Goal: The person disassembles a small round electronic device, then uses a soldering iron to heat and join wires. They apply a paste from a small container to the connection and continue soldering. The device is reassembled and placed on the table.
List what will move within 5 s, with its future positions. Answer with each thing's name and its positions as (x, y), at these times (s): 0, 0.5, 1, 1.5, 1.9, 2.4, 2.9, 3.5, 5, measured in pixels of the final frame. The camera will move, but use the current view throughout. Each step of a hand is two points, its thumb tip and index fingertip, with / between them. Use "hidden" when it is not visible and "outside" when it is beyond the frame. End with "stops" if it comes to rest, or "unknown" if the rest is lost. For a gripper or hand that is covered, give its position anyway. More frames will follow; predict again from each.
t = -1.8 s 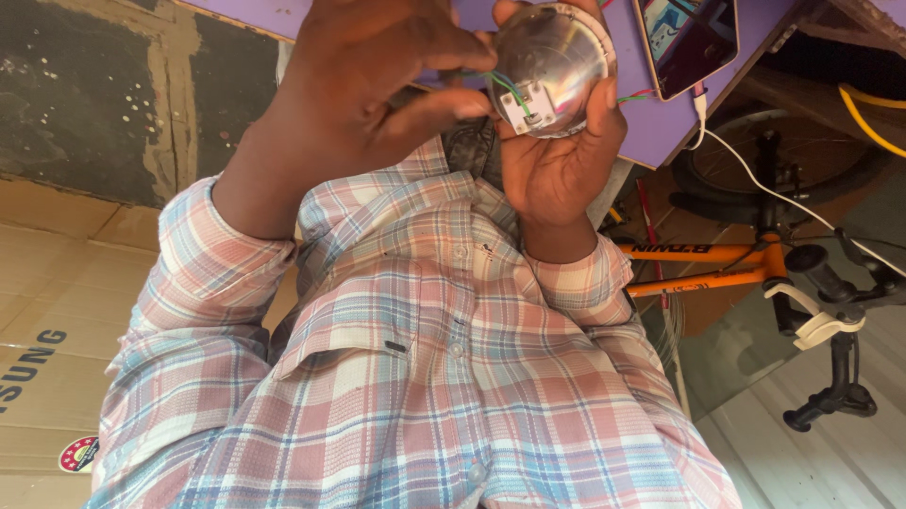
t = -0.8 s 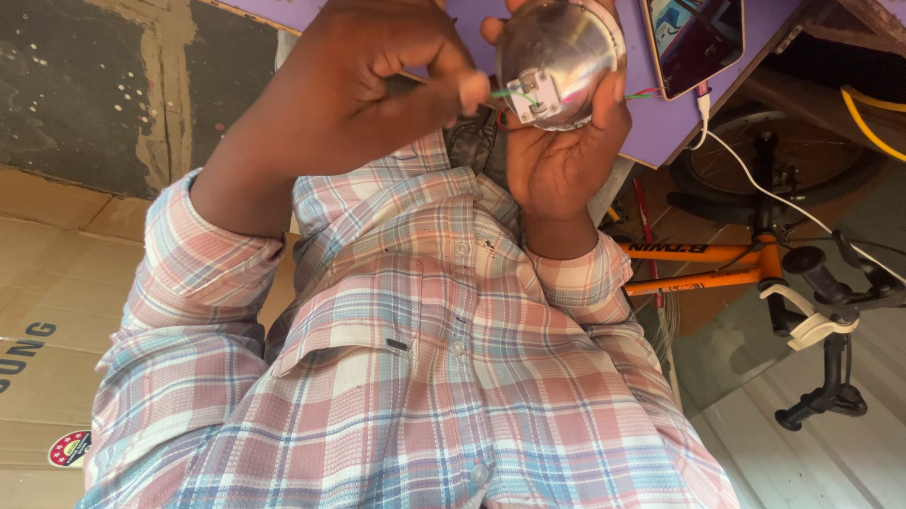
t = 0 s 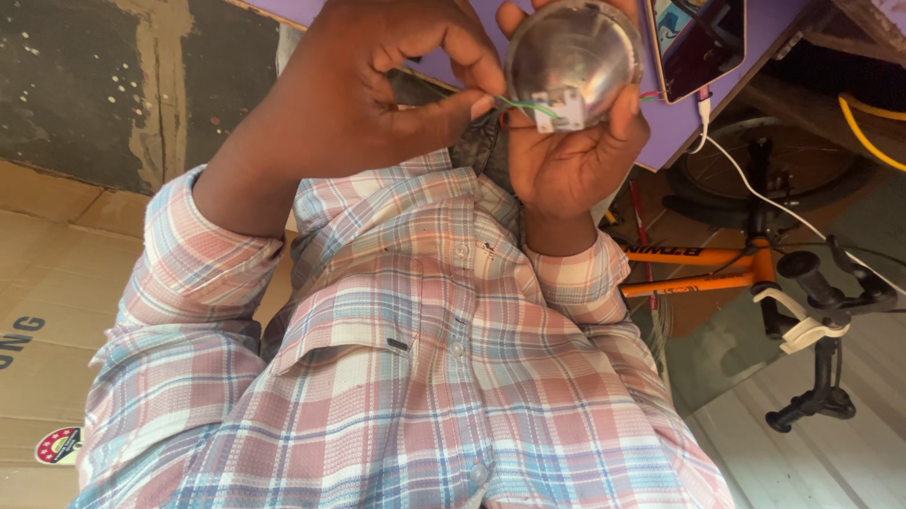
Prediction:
round silver lamp reflector with white socket: (573, 65) (569, 67) (576, 64) (579, 61) (578, 53) (527, 58) (519, 12) stops
twisted red and green wire: (651, 96) (651, 96) (651, 96) (651, 96) (651, 96) (651, 96) (651, 96) (567, 114) (563, 133)
left hand: (480, 102)/(475, 85) (505, 125)/(492, 106) (501, 168)/(493, 139) (501, 141)/(500, 108) (503, 128)/(495, 98) (475, 66)/(464, 38) (462, 36)/(458, 35) (472, 31)/(460, 26) (545, 136)/(555, 122)
right hand: (640, 98)/(613, 6) (638, 106)/(613, 7) (643, 102)/(616, 21) (648, 94)/(594, 32) (634, 81)/(586, 44) (555, 62)/(518, 26) (546, 80)/(586, 55) (577, 35)/(587, 41) (566, 172)/(612, 146)

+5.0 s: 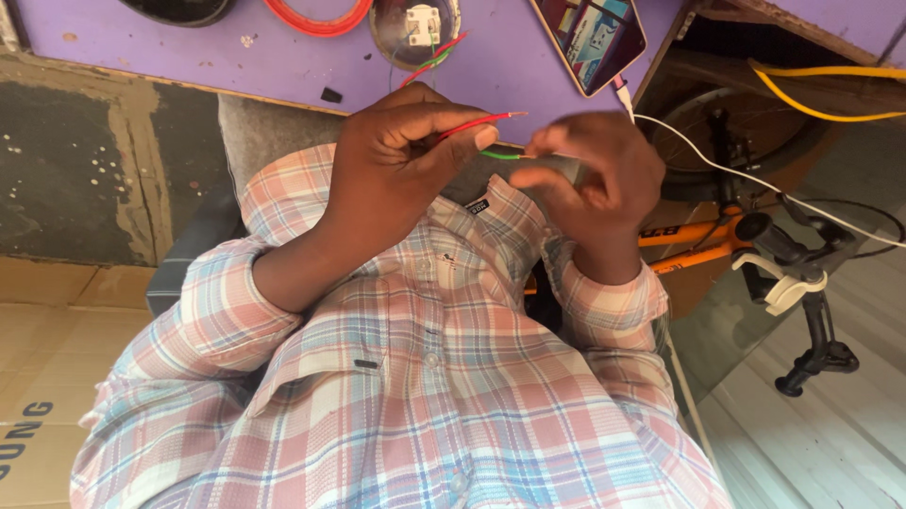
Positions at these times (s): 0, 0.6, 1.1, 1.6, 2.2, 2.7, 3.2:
twisted red and green wire: (450, 134) (482, 144) (452, 168) (481, 159) (507, 153) outside outside
left hand: (483, 138)/(491, 124) (490, 159)/(486, 142) (435, 174)/(436, 156) (462, 177)/(451, 162) (475, 161)/(471, 144) outside outside
right hand: (509, 168)/(545, 138) (535, 133)/(538, 134) (512, 151)/(527, 146) (493, 155)/(502, 156) (525, 137)/(530, 135) outside outside

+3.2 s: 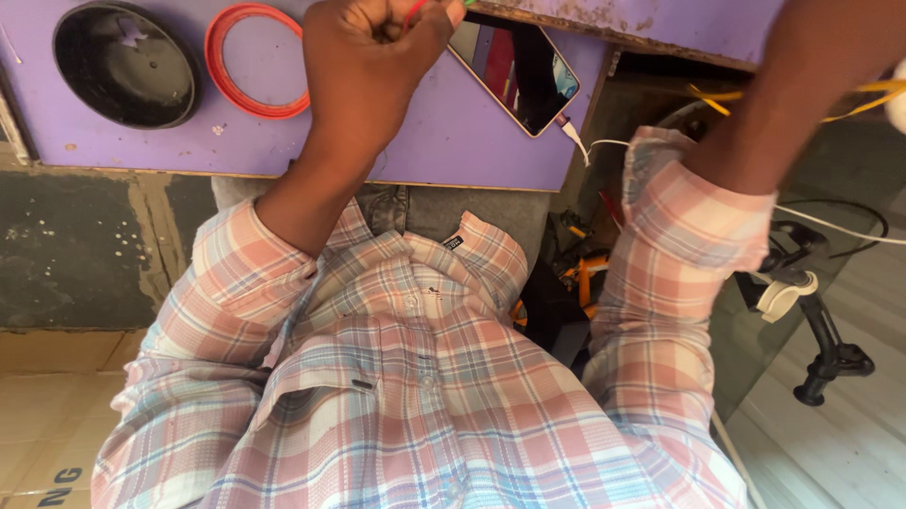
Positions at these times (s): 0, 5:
right hand: outside (588, 161)/(627, 128)

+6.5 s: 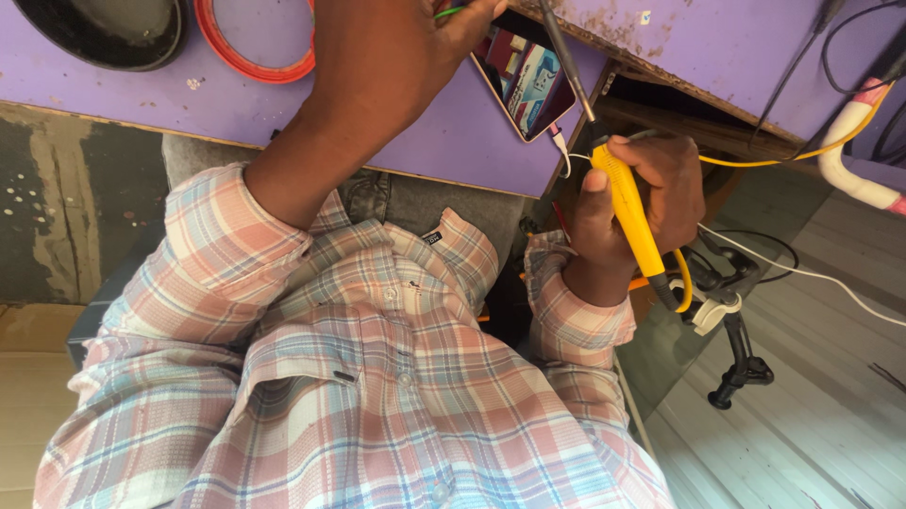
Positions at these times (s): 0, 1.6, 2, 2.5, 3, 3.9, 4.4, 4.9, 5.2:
twisted red and green wire: (447, 13) (466, 12) (464, 25) (461, 25) (460, 26) (461, 25) (466, 22) stops
yellow soldering iron: (612, 173) (610, 178) (611, 180) (621, 181) (611, 192) (610, 188) (608, 183) (629, 181) (611, 174)
left hand: outside (476, 26)/outside (477, 38)/(459, 17) (472, 36)/(450, 17) (472, 38)/(453, 12) (472, 39)/(455, 11) (472, 38)/(461, 5) (476, 27)/outside (478, 28)/(455, 4)
right hand: (586, 167)/(619, 144) (588, 160)/(606, 155) (593, 165)/(608, 160) (607, 180)/(624, 165) (593, 181)/(612, 165) (597, 170)/(612, 160) (590, 162)/(607, 156) (617, 171)/(632, 154) (602, 162)/(613, 148)

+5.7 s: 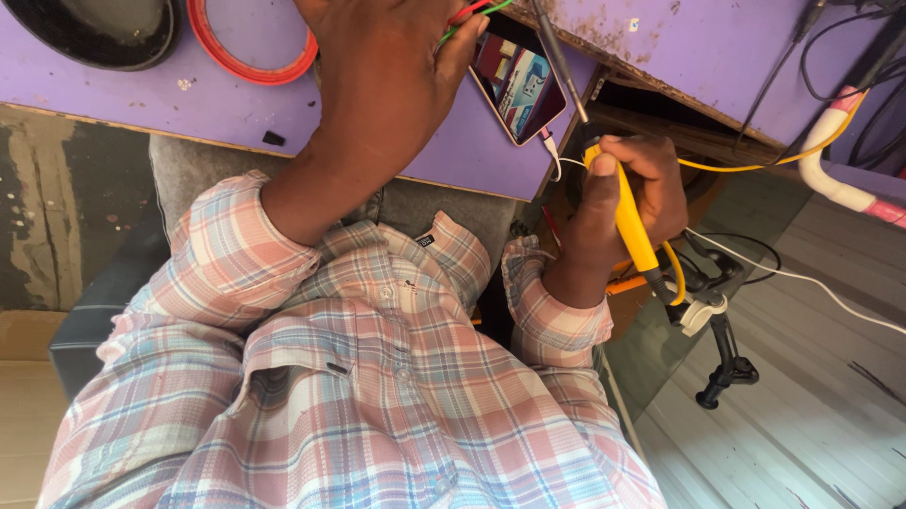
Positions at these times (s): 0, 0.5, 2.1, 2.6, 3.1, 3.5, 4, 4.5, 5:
twisted red and green wire: (459, 18) (471, 17) (462, 22) (464, 23) (465, 24) (466, 24) (468, 23) (474, 21) (527, 155)
yellow soldering iron: (606, 170) (627, 183) (614, 182) (622, 180) (624, 181) (623, 182) (621, 179) (631, 178) (630, 290)
left hand: (468, 30)/(450, 5) (480, 30)/(462, 6) (478, 30)/outside unknown
right hand: (606, 156)/(611, 145) (630, 177)/(634, 162) (609, 168)/(617, 152) (622, 158)/(625, 149) (621, 161)/(625, 149) (619, 161)/(625, 149) (616, 157)/(622, 145) (623, 154)/(629, 146) (626, 257)/(628, 257)

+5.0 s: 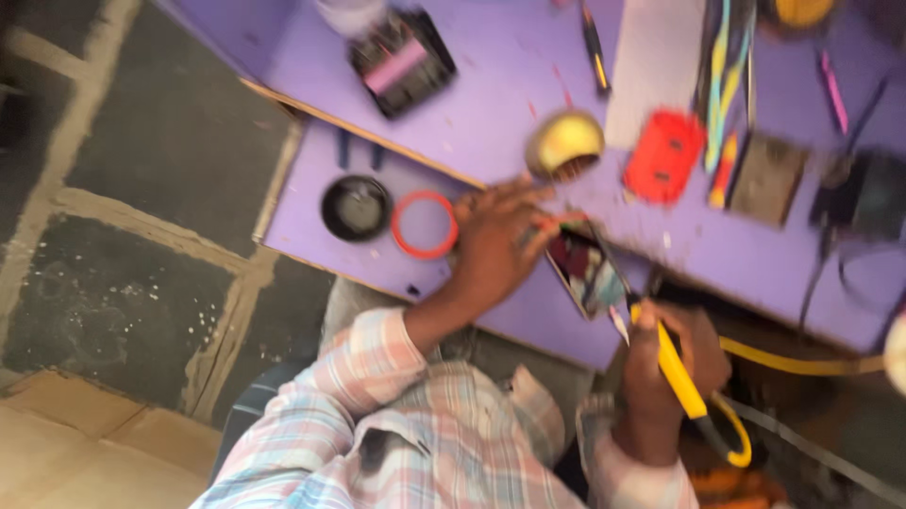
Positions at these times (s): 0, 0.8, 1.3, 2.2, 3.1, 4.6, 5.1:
twisted red and green wire: (545, 225) (495, 136) (499, 134) (501, 127) stops
yellow soldering iron: (654, 334) (646, 246) (642, 237) (642, 233) (636, 232) (635, 230) (640, 225)
left hand: (554, 232)/(545, 225) (511, 137)/(500, 135) (509, 133)/(505, 129) (515, 127)/(504, 129) stops
right hand: (643, 303)/(648, 303) (633, 221)/(640, 218) (630, 213)/(636, 210) (631, 210)/(637, 206) (622, 209)/(630, 206) (624, 209)/(630, 206) (631, 206)/(635, 203)

